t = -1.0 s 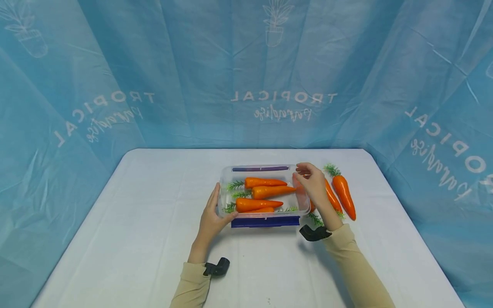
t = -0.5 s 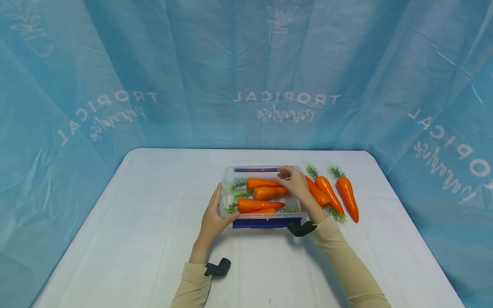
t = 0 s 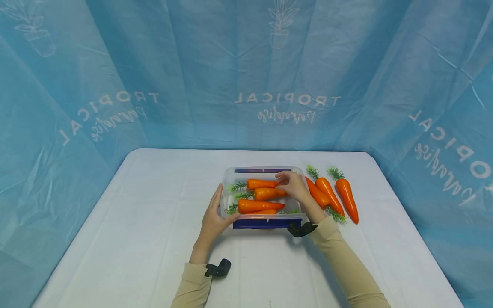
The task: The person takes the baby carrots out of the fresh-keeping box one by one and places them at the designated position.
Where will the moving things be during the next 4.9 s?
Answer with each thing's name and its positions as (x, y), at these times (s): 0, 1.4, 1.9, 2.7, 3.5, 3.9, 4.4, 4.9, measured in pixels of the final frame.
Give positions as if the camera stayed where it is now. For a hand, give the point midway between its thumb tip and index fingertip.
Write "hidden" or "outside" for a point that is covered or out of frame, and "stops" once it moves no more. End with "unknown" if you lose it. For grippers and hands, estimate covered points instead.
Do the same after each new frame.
orange toy carrot: (272, 193) (269, 196) (267, 183) (307, 171) (338, 186) (341, 187) (339, 192) (339, 192)
right hand: (271, 182) (266, 190) (265, 181) (303, 170) (332, 184) (335, 187) stops

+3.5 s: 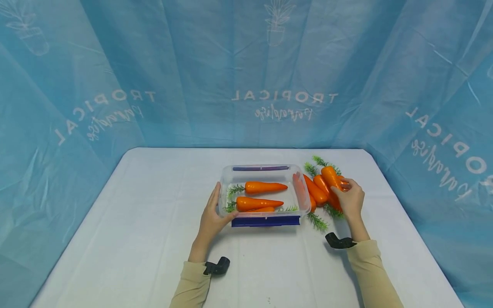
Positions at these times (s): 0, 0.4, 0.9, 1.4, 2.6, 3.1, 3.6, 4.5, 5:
orange toy carrot: (335, 183) (338, 185) (337, 189) (336, 189) (339, 193) stops
orange toy carrot: (257, 204) (257, 204) (257, 204) (257, 204) (257, 204) (257, 204) (254, 204) (256, 202) (260, 185)
right hand: (330, 182) (333, 185) (333, 188) (334, 185) (268, 174) (250, 187) (248, 199) (248, 198) (253, 181)

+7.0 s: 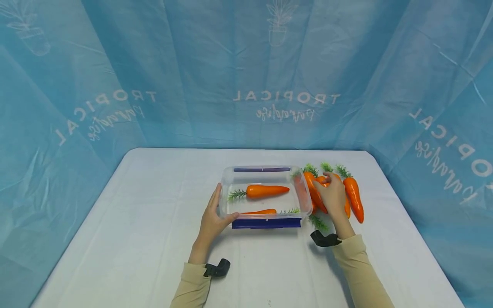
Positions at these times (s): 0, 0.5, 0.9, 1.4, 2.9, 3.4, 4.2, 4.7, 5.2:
orange toy carrot: (265, 191) (265, 191) (265, 191) (265, 192) (267, 186) (300, 174) (328, 187) stops
right hand: (311, 176) (280, 170) (265, 171) (261, 180) (266, 185) (295, 174) (324, 188) (326, 186) (297, 177)

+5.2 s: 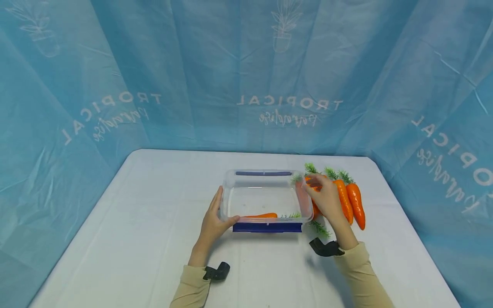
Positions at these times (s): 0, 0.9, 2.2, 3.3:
orange toy carrot: (263, 216) (262, 216) (293, 176) (339, 188)
right hand: (299, 181) (261, 211) (294, 178) (339, 190)

